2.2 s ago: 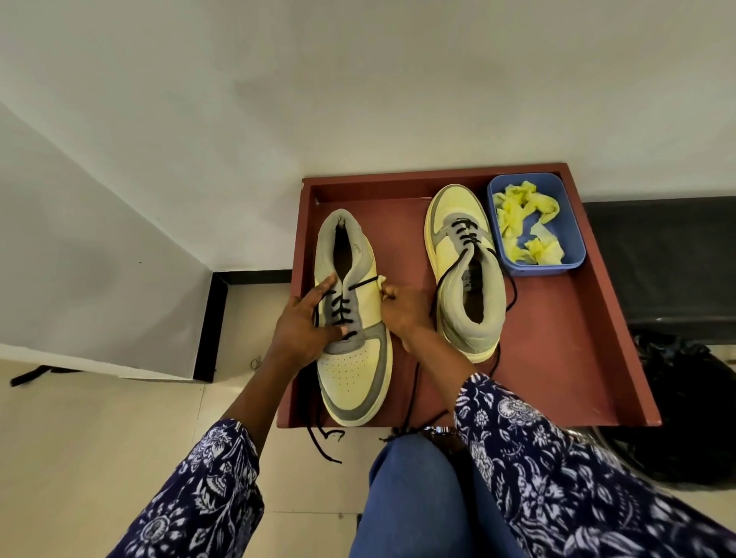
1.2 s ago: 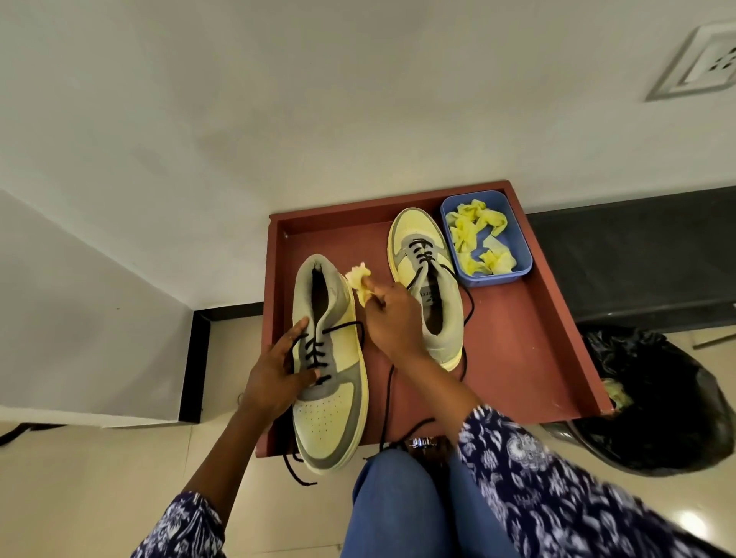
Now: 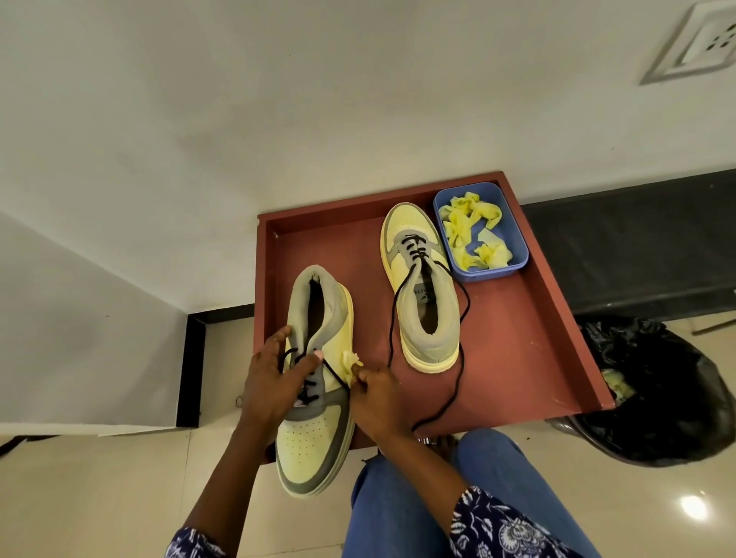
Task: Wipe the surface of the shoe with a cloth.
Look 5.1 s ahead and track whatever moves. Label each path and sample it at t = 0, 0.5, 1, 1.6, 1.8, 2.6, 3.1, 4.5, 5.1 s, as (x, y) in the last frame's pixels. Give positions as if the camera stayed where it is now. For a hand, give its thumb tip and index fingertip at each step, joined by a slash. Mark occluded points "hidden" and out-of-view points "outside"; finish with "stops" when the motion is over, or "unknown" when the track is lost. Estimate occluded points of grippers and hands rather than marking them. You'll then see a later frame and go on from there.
small yellow cloth: (351, 364) (346, 321) (340, 311) (337, 329) (342, 304) (332, 333) (332, 286) (352, 339) (336, 282)
left hand: (324, 352)/(295, 327) (320, 365)/(291, 333) stops
right hand: (356, 380)/(349, 365) (353, 327)/(342, 314) (347, 322)/(337, 300) (344, 347)/(336, 322) (346, 313)/(341, 294) (330, 351)/(331, 325) (337, 303)/(329, 284) (351, 353)/(344, 337) (343, 304)/(335, 280)

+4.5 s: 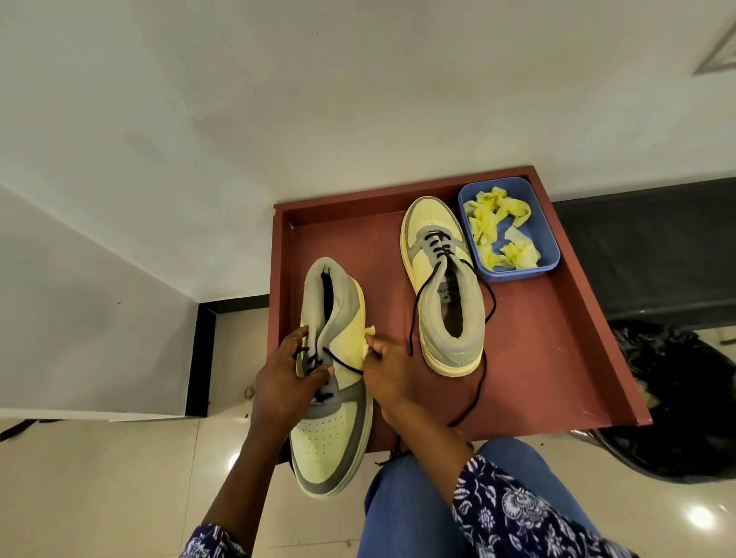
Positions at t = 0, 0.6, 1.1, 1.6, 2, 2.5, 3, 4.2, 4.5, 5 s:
yellow and grey sneaker: (332, 377) (332, 378) (332, 378) (332, 377) (332, 377) (331, 378) (332, 378) (340, 408) (338, 408) (342, 377)
small yellow cloth: (369, 337) (354, 277) (369, 339) (369, 332) (355, 277) (363, 320) (376, 352) (374, 305) (385, 320) (464, 290)
left hand: (332, 364)/(306, 327) (331, 366)/(306, 326) (333, 365)/(303, 326) (332, 367)/(302, 326) (331, 365)/(303, 326) (333, 364)/(302, 328) (331, 352)/(298, 325) (331, 351)/(338, 362) (328, 352)/(334, 365) (306, 318)/(316, 314)
right hand: (367, 352)/(360, 334) (361, 301)/(353, 275) (371, 358)/(363, 333) (370, 346)/(359, 332) (361, 286)/(353, 274) (365, 340)/(357, 319) (383, 366)/(368, 346) (383, 321)/(369, 293) (388, 340)/(377, 322) (474, 292)/(465, 261)

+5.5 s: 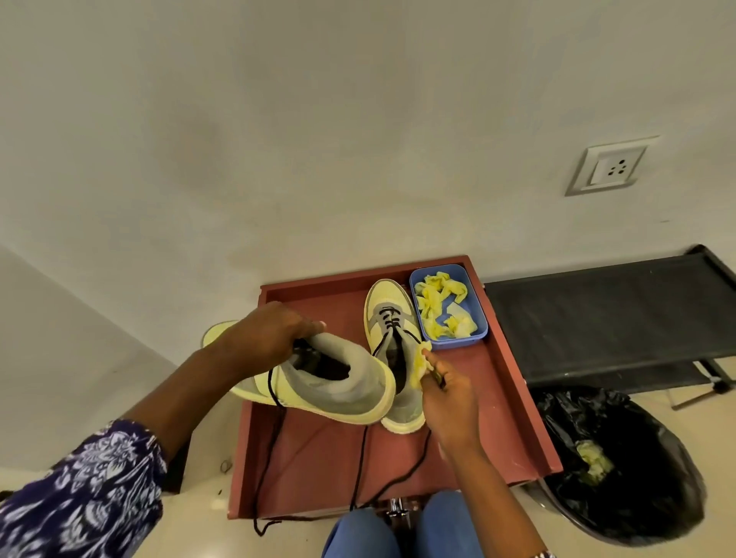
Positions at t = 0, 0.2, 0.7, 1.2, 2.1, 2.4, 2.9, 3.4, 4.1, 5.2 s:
yellow and grey sneaker: (308, 373) (311, 365) (312, 364) (322, 382) (316, 373) stops
small yellow cloth: (422, 362) (414, 380) (408, 392) (393, 400) (360, 419) (334, 433) (366, 427) (321, 450) (338, 424) (361, 435)
left hand: (278, 354)/(317, 334) (312, 350)/(334, 334) (325, 350)/(346, 339) (328, 372)/(348, 359) (343, 429)/(332, 375) (338, 419)/(334, 407) (336, 420)/(330, 415) (336, 421)/(326, 421) (328, 421)/(328, 424) (334, 420)/(326, 423)
right hand: (424, 374)/(420, 348) (418, 386)/(414, 359) (412, 400)/(409, 370) (396, 416)/(390, 384) (354, 425)/(360, 401) (335, 432)/(339, 426) (362, 436)/(366, 421) (322, 452)/(324, 446) (327, 429)/(333, 424) (361, 440)/(364, 425)

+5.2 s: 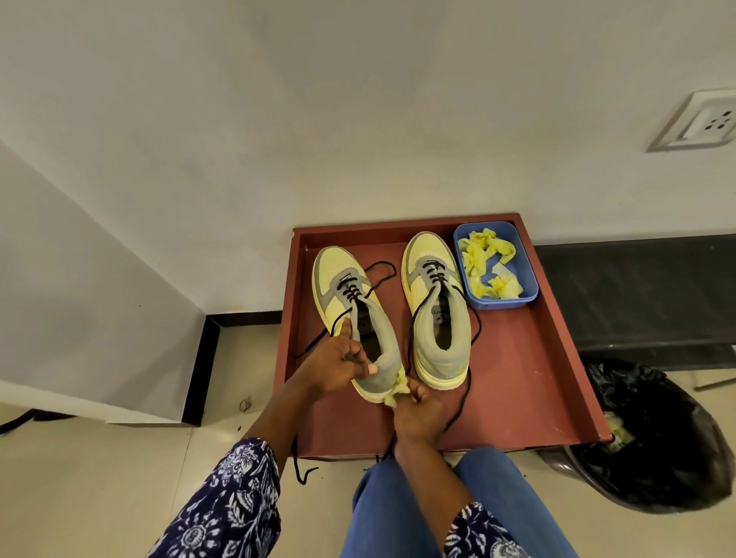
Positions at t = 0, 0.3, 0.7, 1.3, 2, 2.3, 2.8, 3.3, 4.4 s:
yellow and grey sneaker: (358, 321) (356, 322) (356, 321) (352, 324) (349, 325) (350, 326) (350, 326) (352, 330) (347, 345)
small yellow cloth: (398, 388) (402, 380) (385, 396) (385, 352) (370, 350) (366, 316) (376, 389) (375, 377) (363, 402)
left hand: (376, 370)/(370, 373) (376, 371)/(370, 373) (375, 371)/(368, 375) (354, 379)/(351, 378) (357, 387)/(341, 382) (357, 387)/(334, 391) (358, 383)/(339, 390) (351, 393)/(330, 397) (324, 348)/(317, 339)
right hand: (398, 392)/(400, 378) (400, 384)/(399, 372) (375, 402)/(377, 397) (387, 355)/(380, 340) (376, 357)/(371, 338) (375, 322)/(364, 306) (382, 401)/(372, 381) (379, 386)/(363, 380) (362, 409)/(361, 382)

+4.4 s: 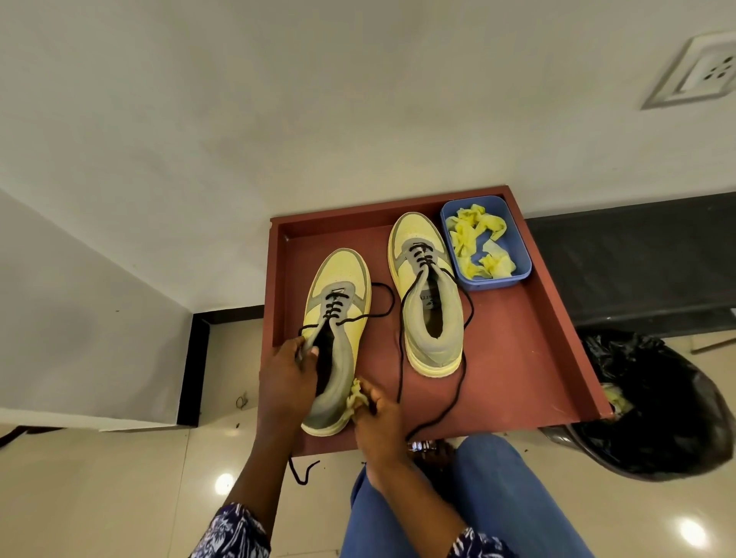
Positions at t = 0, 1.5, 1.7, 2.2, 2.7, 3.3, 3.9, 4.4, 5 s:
yellow and grey sneaker: (333, 339) (335, 338) (334, 339) (335, 339) (334, 340) (332, 355) (332, 354) (333, 356) (343, 354)
small yellow cloth: (355, 397) (364, 335) (362, 320) (355, 334) (361, 373) (362, 273) (364, 327) (361, 280) (364, 288)
left hand: (310, 345)/(302, 335) (302, 348)/(303, 343) (303, 348)/(304, 343) (302, 349)/(303, 343) (301, 349)/(303, 343) (303, 368)/(302, 358) (301, 368)/(303, 361) (302, 371)/(304, 355) (315, 359)/(318, 352)
right hand: (354, 404)/(352, 376) (364, 343)/(354, 337) (370, 320)/(362, 319) (358, 335)/(352, 324) (364, 369)/(355, 363) (361, 277)/(359, 277) (371, 335)/(367, 319) (365, 288)/(360, 275) (369, 294)/(362, 278)

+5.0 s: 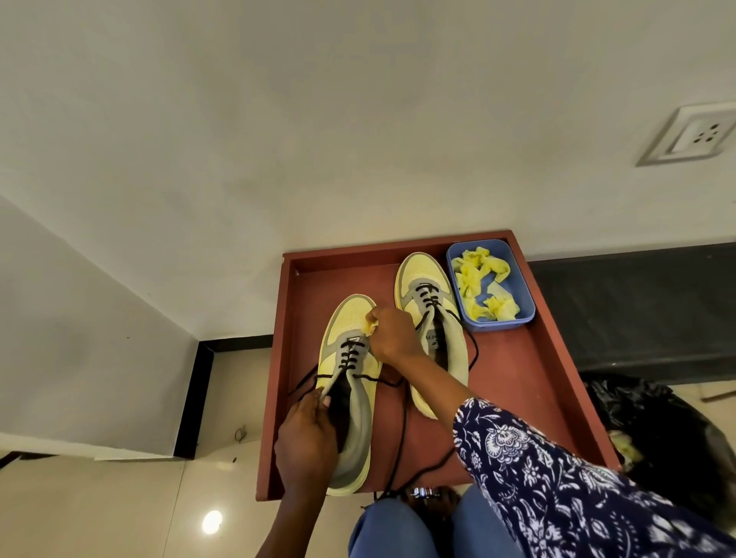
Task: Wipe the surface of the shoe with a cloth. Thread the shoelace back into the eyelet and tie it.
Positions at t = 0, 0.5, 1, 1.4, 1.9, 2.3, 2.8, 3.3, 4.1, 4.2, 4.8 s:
small yellow cloth: (371, 326) (409, 316) (494, 298) (503, 296) (497, 306) (495, 309) (491, 312) (491, 312) (491, 312) (491, 312) hidden
black shoelace: (350, 357) (350, 357) (350, 357) (350, 357) (350, 357) (350, 357) (364, 352) (357, 355) (348, 349) (347, 352) (347, 361)
left hand: (321, 396)/(324, 389) (401, 324)/(396, 303) (479, 306)/(486, 298) (489, 313)/(494, 302) (490, 323)/(481, 300) (457, 309)/(455, 284) (356, 359)/(351, 343) (343, 379)/(339, 373) (339, 371)/(332, 367) (339, 369)/(332, 366) (341, 373)/(337, 380)
right hand: (377, 332)/(370, 315) (409, 311)/(402, 303) (498, 299)/(485, 284) (508, 297)/(503, 295) (520, 312)/(511, 293) (478, 285)/(470, 276) (372, 359)/(370, 353) (370, 368)/(386, 386) (375, 346)/(387, 354) (377, 338)/(389, 345) (361, 319)/(371, 324)

